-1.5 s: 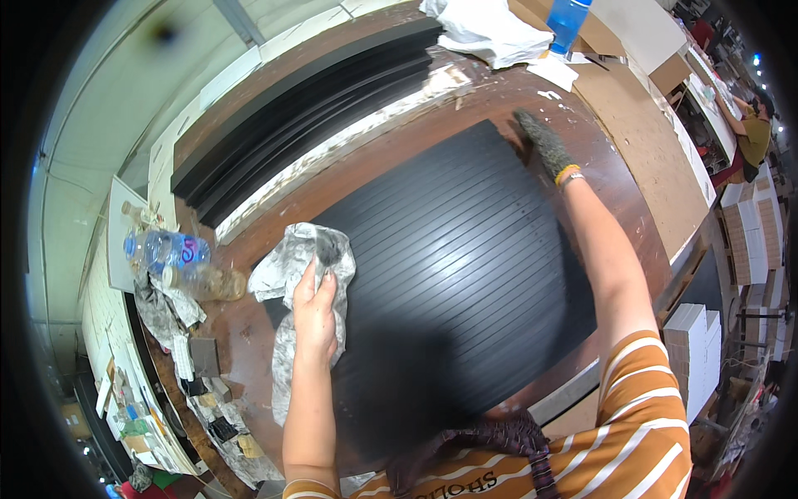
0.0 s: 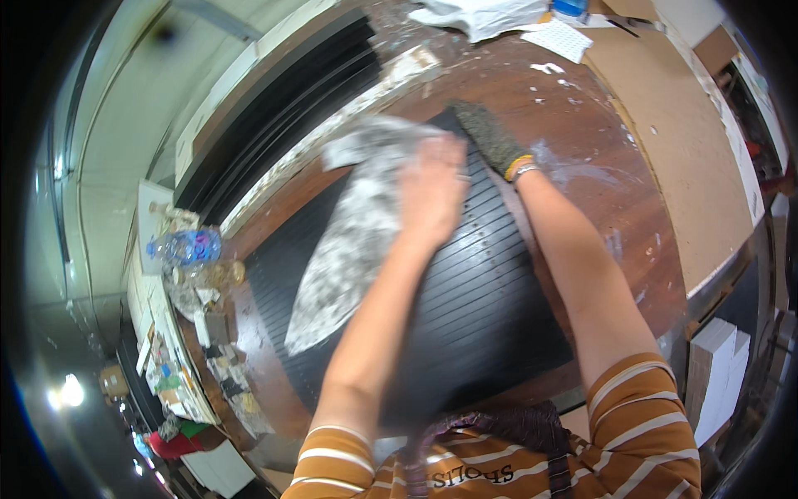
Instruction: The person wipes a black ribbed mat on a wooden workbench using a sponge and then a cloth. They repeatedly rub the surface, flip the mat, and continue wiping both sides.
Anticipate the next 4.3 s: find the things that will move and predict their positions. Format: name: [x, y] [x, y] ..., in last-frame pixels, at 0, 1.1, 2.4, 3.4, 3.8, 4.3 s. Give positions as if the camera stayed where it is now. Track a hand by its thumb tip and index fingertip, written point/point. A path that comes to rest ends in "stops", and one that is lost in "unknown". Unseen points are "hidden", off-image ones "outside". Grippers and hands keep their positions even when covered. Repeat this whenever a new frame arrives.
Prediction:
stained white cloth: [362, 218] [253, 280] [369, 246] [345, 212] [385, 232] [417, 275]
left hand: [449, 179]/[439, 142] [285, 254]/[272, 238] [458, 260]/[452, 218] [445, 209]/[442, 171] [457, 276]/[475, 236] [438, 331]/[468, 312]
right hand: [462, 127]/[450, 107] [463, 125]/[462, 99] [468, 123]/[463, 100] [512, 210]/[504, 182] [510, 204]/[498, 181] [527, 273]/[527, 238]

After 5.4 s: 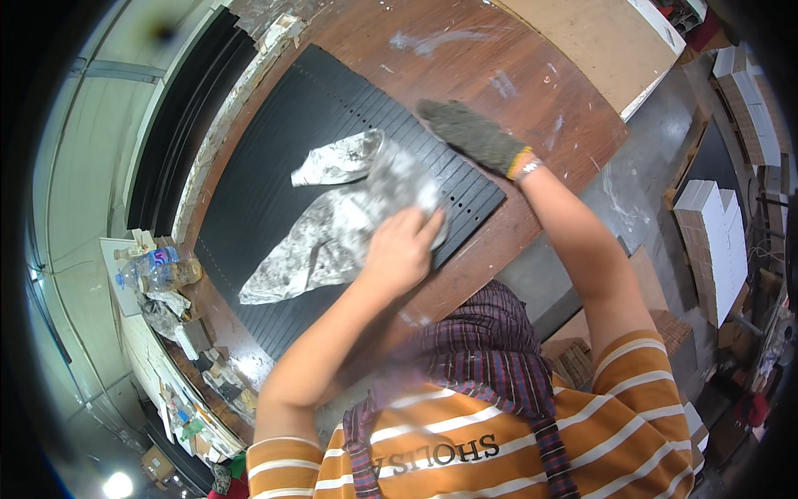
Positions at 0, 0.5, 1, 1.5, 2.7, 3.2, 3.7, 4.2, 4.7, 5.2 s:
stained white cloth: [343, 225] [380, 219] [376, 217] [379, 218] [282, 374] [267, 378] [255, 371] [235, 364] [241, 345] [244, 344]
small clear bottle of yellowish liquid: [175, 274] [175, 274] [175, 274] [175, 274] [175, 274] [175, 274] [175, 274] [175, 274] [192, 311] [186, 298]
left hand: [419, 246]/[437, 213] [466, 244]/[483, 204] [463, 225]/[481, 192] [475, 223]/[489, 183] [251, 366]/[261, 357] [230, 366]/[240, 354] [241, 376]/[243, 368] [218, 370]/[216, 355] [213, 343]/[212, 329] [215, 340]/[215, 328]
right hand: [433, 146]/[418, 114] [483, 200]/[472, 152] [478, 201]/[469, 153] [477, 201]/[474, 149] [517, 186]/[508, 132] [269, 336]/[245, 302] [218, 331]/[218, 325] [182, 277]/[173, 237] [203, 296]/[187, 296] [199, 283]/[187, 286]

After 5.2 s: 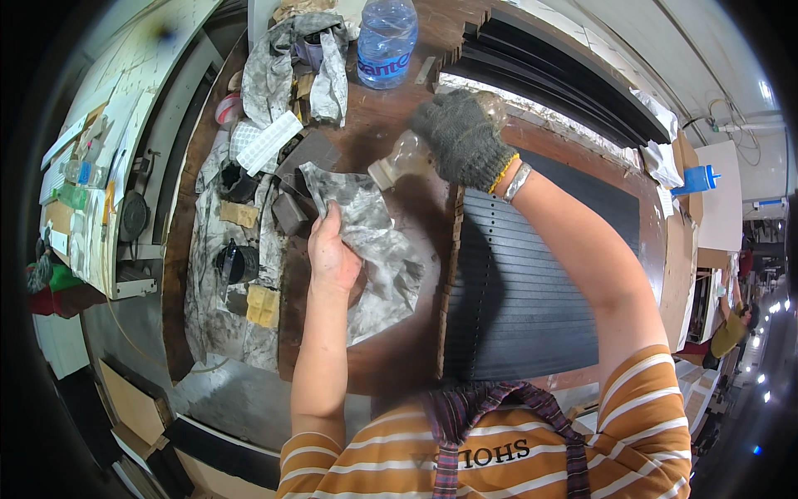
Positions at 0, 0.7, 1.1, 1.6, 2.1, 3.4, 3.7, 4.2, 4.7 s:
stained white cloth: [374, 256] [372, 252] [406, 250] [400, 204] [473, 265] [531, 293] [541, 293] [578, 289] [590, 287]
small clear bottle of yellowish liquid: [430, 143] [414, 104] [435, 112] stops
left hand: [332, 201]/[345, 189] [335, 216]/[350, 199] [408, 238]/[414, 226] [450, 206]/[449, 186] [507, 324]/[518, 301] [555, 340]/[554, 321] [543, 338]/[547, 329] [589, 332]/[589, 321] [588, 329]/[587, 317]
right hand: [439, 153]/[416, 129] [407, 142]/[419, 91] [517, 162]/[535, 137] [629, 309]/[639, 305] [613, 329]/[615, 323] [586, 350]/[615, 321] stops

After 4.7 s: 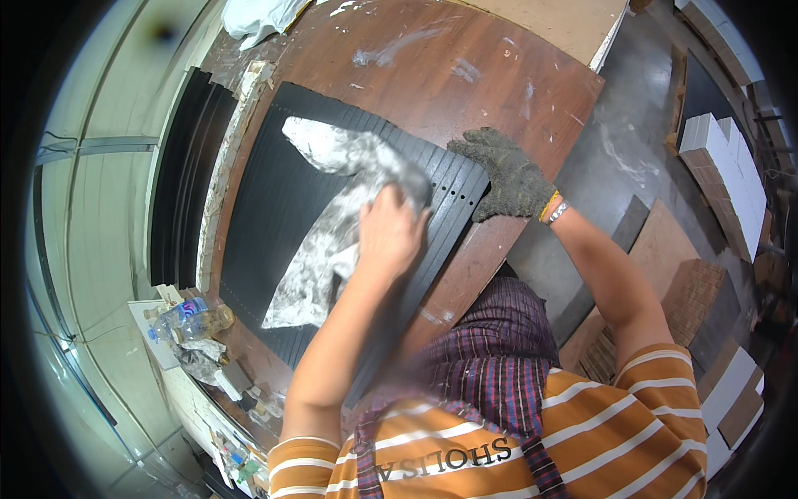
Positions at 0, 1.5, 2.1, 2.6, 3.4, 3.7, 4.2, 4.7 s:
stained white cloth: [343, 218] [363, 238] [337, 311] [367, 300] [349, 307] [348, 316] [290, 328] [335, 334]
left hand: [424, 214]/[408, 206] [447, 255]/[439, 238] [388, 346]/[379, 332] [443, 290]/[436, 286] [410, 305]/[401, 305] [403, 325]/[396, 321] [316, 338]/[309, 334] [396, 314]/[395, 304]
right hand: [479, 211]/[453, 147] [476, 207]/[453, 144] [481, 202]/[458, 142] [482, 201]/[458, 138] [485, 199]/[459, 136] [489, 198]/[466, 135] [491, 195]/[466, 131] [481, 168]/[463, 123]

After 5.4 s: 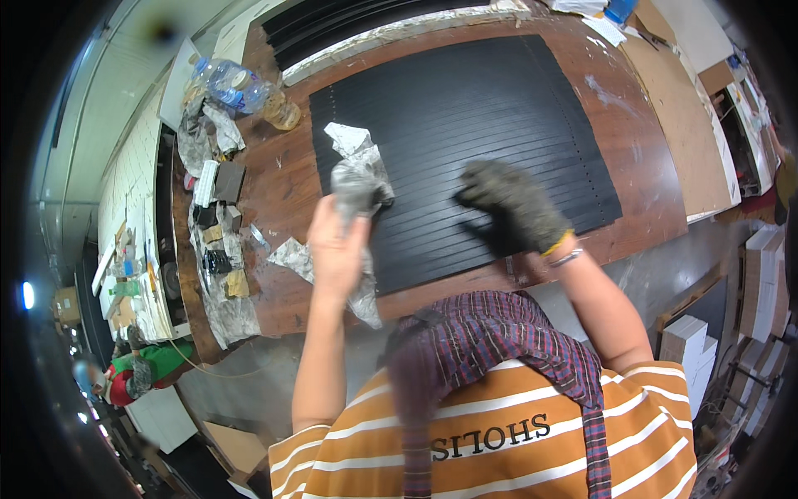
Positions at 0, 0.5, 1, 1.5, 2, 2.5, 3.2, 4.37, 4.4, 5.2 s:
stained white cloth: [354, 200] [391, 238] [330, 221] [320, 232] [289, 220] [248, 243] [283, 224] [257, 215] [259, 213] [274, 202]
left hand: [366, 214]/[363, 195] [365, 219]/[356, 201] [279, 201]/[284, 198] [252, 229]/[255, 223] [222, 229]/[223, 224] [191, 275]/[189, 264] [308, 197]/[282, 145] [235, 235]/[229, 217] [240, 230]/[234, 212] [263, 197]/[260, 180]
right hand: [471, 213]/[468, 184] [438, 191]/[438, 200] [453, 157]/[451, 161] [349, 206]/[360, 202] [359, 177]/[371, 182] [341, 154]/[337, 126] [278, 154]/[288, 125] [271, 123]/[286, 76] [269, 124]/[283, 78] [295, 118]/[273, 107]

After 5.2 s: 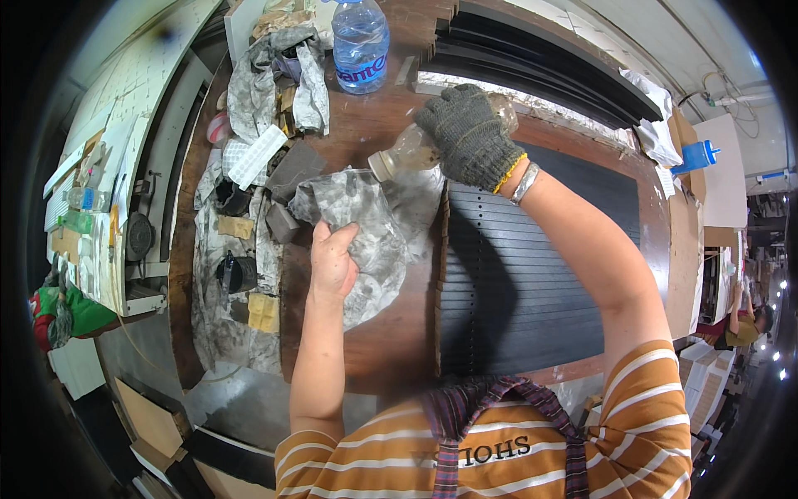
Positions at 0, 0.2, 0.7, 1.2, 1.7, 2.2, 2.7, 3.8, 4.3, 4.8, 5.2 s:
stained white cloth: [368, 240] [368, 241] [365, 242] [287, 286] [415, 294] [439, 304] [488, 326] [576, 316] [421, 310] [393, 342] [429, 340]
small clear bottle of yellowish liquid: [434, 140] [430, 159] [425, 145] [420, 114] [428, 120] stops
left hand: [355, 226]/[353, 198] [355, 228]/[354, 202] [350, 239]/[351, 208] [266, 353]/[241, 318] [447, 348]/[456, 318] [482, 329]/[477, 294] [524, 345]/[531, 317] [603, 349]/[615, 329] [430, 376]/[425, 347] [446, 334]/[424, 313] [475, 357]/[457, 334]
right hand: [442, 153]/[420, 121] [437, 166]/[418, 140] [426, 138]/[427, 126] [418, 119]/[434, 86] [604, 252]/[617, 232] [614, 308]/[627, 289] [610, 307]/[625, 290] [602, 329]/[619, 304] [598, 337]/[622, 303] stops

